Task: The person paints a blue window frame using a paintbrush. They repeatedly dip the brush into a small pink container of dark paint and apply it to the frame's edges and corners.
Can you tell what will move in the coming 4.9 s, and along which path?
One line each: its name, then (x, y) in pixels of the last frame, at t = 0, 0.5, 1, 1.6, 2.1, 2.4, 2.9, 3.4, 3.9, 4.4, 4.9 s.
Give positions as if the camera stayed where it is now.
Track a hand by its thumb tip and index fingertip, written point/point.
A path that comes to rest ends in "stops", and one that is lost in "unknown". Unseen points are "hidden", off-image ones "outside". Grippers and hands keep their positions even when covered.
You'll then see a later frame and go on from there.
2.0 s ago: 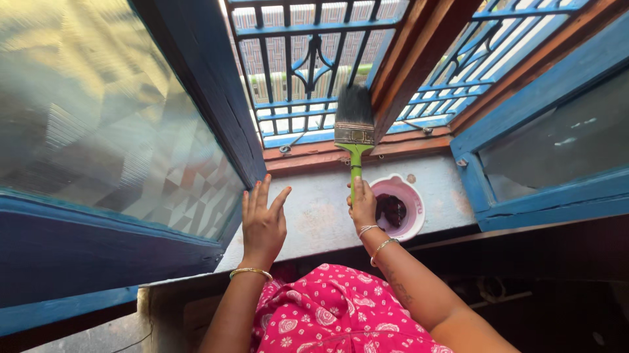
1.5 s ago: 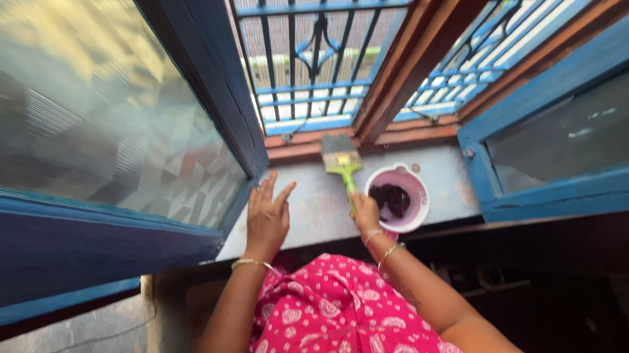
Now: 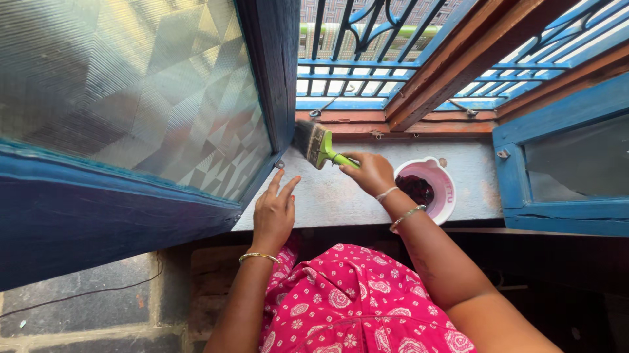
wide paintbrush with green handle: (322, 148) (338, 148) (357, 142) (412, 135) (405, 165) (384, 156) (394, 175) (417, 173) (466, 164) (531, 120) (491, 139)
left hand: (291, 198)/(298, 177) (304, 197)/(311, 176) (318, 200)/(326, 180) (332, 204)/(340, 186) (343, 208)/(349, 189) (375, 207)/(376, 198) (413, 202)/(409, 203) (420, 208)/(410, 197) (463, 193)/(449, 182) (509, 166)/(500, 144) (478, 171)/(470, 158)
right hand: (339, 168)/(341, 155) (351, 167)/(354, 154) (374, 165)/(376, 151) (421, 156)/(426, 146) (422, 176)/(424, 171) (415, 184)/(403, 190) (433, 210)/(418, 202) (492, 216)/(476, 213) (547, 228)/(530, 224) (553, 214)/(536, 209) (551, 209)/(534, 205)

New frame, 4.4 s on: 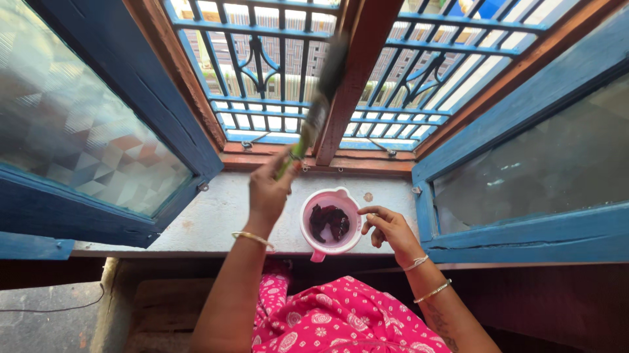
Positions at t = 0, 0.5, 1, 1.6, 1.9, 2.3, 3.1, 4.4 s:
wide paintbrush with green handle: (312, 126) (304, 147) (295, 133) (308, 43) (299, 125) outside (249, 67) (273, 137)
left hand: (296, 166)/(293, 147) (292, 175)/(292, 164) (284, 163)/(279, 154) (285, 106)/(277, 83) (277, 157)/(275, 145) (226, 64)/(206, 32) (218, 116)/(218, 96) (258, 164)/(258, 147)
right hand: (370, 216)/(360, 213) (370, 211)/(359, 210) (373, 206)/(363, 204) (374, 206)/(363, 205) (366, 203)/(356, 202) (334, 187)/(325, 187) (310, 186)/(301, 184) (311, 192)/(303, 190)

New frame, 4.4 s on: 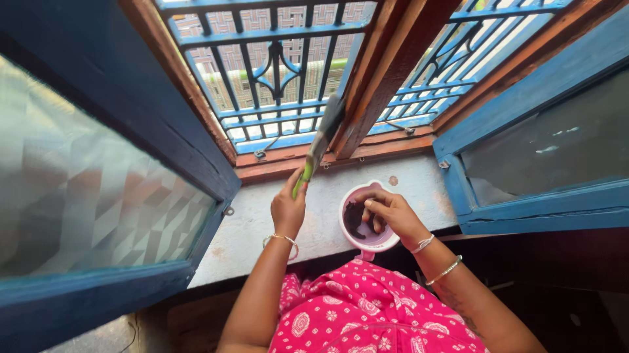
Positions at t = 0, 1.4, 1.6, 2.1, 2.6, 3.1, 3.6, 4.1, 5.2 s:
wide paintbrush with green handle: (316, 152) (325, 137) (310, 193) (323, 61) (309, 171) (347, 29) (310, 127) outside outside
left hand: (305, 182)/(302, 165) (308, 165)/(305, 157) (301, 206)/(300, 205) (292, 121)/(298, 99) (297, 185)/(295, 180) (312, 100)/(306, 68) (285, 148)/(285, 136) outside outside
right hand: (368, 202)/(357, 201) (368, 201)/(357, 200) (371, 203)/(361, 202) (371, 197)/(360, 196) (372, 198)/(361, 195) (371, 197)/(360, 196) (373, 192)/(362, 191) (380, 187)/(370, 184) (393, 182)/(382, 178)

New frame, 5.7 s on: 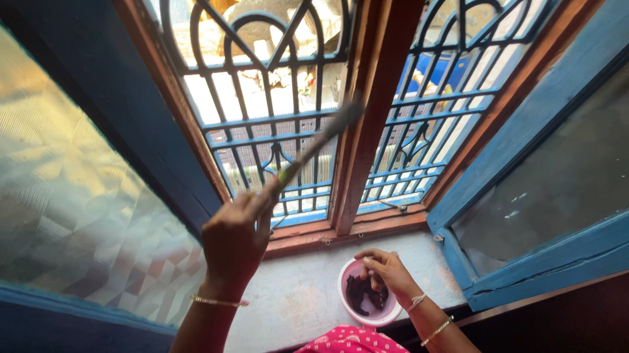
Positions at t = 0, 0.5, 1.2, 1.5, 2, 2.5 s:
wide paintbrush with green handle: (300, 162) (297, 216) (377, 209) (425, 168) (545, 30) outside
left hand: (275, 201)/(275, 177) (279, 249)/(280, 233) (348, 247)/(351, 226) (369, 233)/(369, 226) (407, 162)/(405, 143) (413, 68)/(431, 7)
right hand: (365, 259)/(356, 258) (357, 276)/(347, 275) (357, 254)/(347, 240) (441, 214)/(429, 195) (541, 106)/(540, 66) outside

